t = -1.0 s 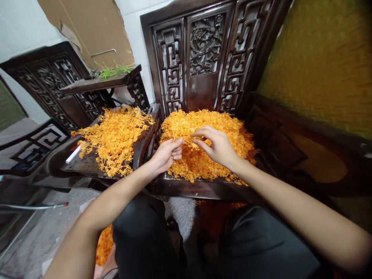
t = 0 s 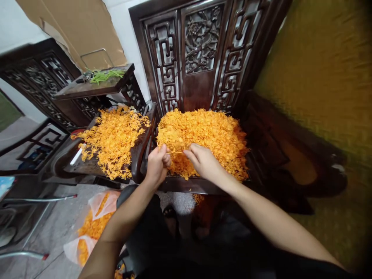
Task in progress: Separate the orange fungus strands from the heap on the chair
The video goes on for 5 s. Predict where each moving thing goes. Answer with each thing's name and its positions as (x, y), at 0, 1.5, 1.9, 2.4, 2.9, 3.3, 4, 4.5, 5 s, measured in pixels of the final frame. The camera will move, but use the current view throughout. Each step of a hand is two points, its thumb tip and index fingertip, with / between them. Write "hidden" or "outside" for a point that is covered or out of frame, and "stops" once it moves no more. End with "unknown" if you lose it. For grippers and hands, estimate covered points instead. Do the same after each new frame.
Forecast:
small bunch of orange strands: (173, 144) (171, 149) (177, 160) (163, 146) (193, 159) (188, 155) (192, 153) (194, 148) (189, 162)
left hand: (166, 143)/(165, 152) (162, 149)/(161, 155) (166, 151)/(167, 158) (163, 152)/(161, 160) (190, 169)/(182, 178) (192, 164)/(189, 170) (191, 153)/(187, 163) (191, 150)/(185, 158) (182, 158)/(174, 165)
right hand: (186, 149)/(197, 158) (217, 123)/(213, 126) (184, 164)/(178, 151) (220, 146)/(229, 154) (222, 131)/(221, 129) (182, 158)/(184, 155) (187, 127)/(200, 140) (191, 118)/(195, 129) (240, 115)/(227, 124)

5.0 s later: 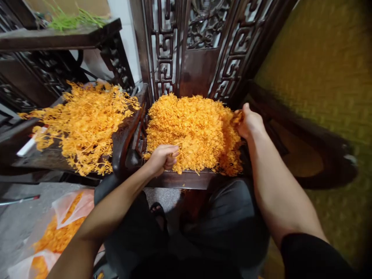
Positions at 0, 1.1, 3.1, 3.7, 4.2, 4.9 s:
small bunch of orange strands: (190, 151) (194, 156) (181, 133) (186, 137) (185, 138) (193, 142)
left hand: (181, 146)/(170, 156) (188, 152)/(176, 165) (174, 138)/(172, 152) (180, 132)/(175, 148) (183, 143)/(176, 157) (192, 147)/(179, 161)
right hand: (248, 99)/(229, 111) (229, 105)/(227, 106) (218, 111)/(224, 110) (193, 135)/(189, 137) (201, 139)/(196, 132) (221, 126)/(217, 139)

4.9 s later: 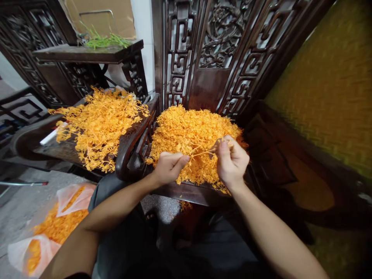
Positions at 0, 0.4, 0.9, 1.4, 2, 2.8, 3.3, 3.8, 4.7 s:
small bunch of orange strands: (191, 153) (193, 161) (194, 172) (195, 167) (182, 165) (198, 169) (198, 177) (200, 177) (200, 164)
left hand: (189, 158)/(176, 170) (188, 172)/(176, 176) (188, 179)/(179, 182) (190, 167)/(177, 176) (177, 158)/(164, 167) (189, 172)/(178, 173) (188, 182)/(184, 181) (191, 176)/(182, 178) (192, 169)/(177, 177)
right hand: (218, 143)/(214, 154) (234, 136)/(232, 121) (193, 183)/(185, 170) (196, 152)/(197, 156) (238, 128)/(238, 130) (224, 141)/(222, 126) (197, 180)/(189, 175) (210, 185)/(195, 174) (204, 169)/(202, 161)

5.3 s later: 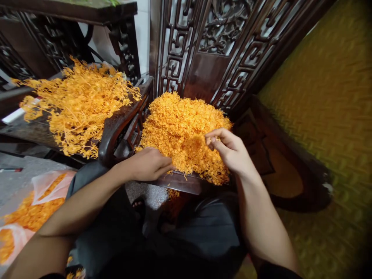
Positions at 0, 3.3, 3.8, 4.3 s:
left hand: (175, 168)/(161, 171) (103, 115)/(93, 101) (104, 114)/(95, 104) (103, 115)/(96, 107)
right hand: (209, 142)/(204, 140) (129, 92)/(126, 81) (129, 95)/(129, 84) (74, 165)/(80, 161)

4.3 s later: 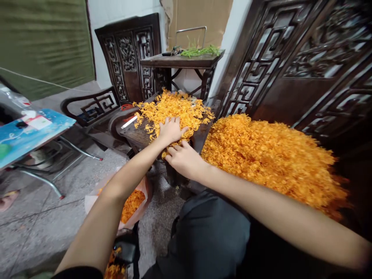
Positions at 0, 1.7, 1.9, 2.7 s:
large branching bunch of orange strands: (176, 144) hidden hidden (277, 170)
left hand: (188, 126)/(180, 119) (185, 133)/(181, 111) (258, 144)/(258, 99) (310, 147)/(320, 132)

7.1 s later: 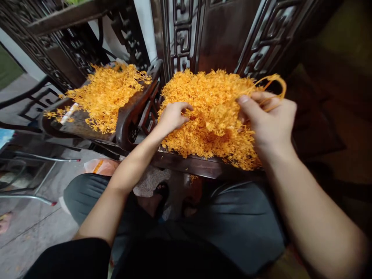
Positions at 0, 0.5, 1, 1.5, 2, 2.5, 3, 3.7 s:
large branching bunch of orange strands: (230, 112) (188, 148) (170, 141) (167, 138) (166, 137) (175, 133) (186, 143) (177, 119)
left hand: (186, 118)/(191, 109) (194, 131)/(189, 129) (182, 120)/(174, 126) (169, 106)/(159, 113) (153, 104)/(143, 112) (154, 101)/(145, 107) (173, 128)/(183, 124) (172, 122)/(168, 135)
right hand: (235, 97)/(240, 107) (182, 144)/(201, 145) (170, 125)/(175, 131) (170, 139)/(171, 141) (162, 141)/(166, 146) (172, 137)/(173, 140) (179, 141)/(182, 140) (186, 105)/(185, 90)

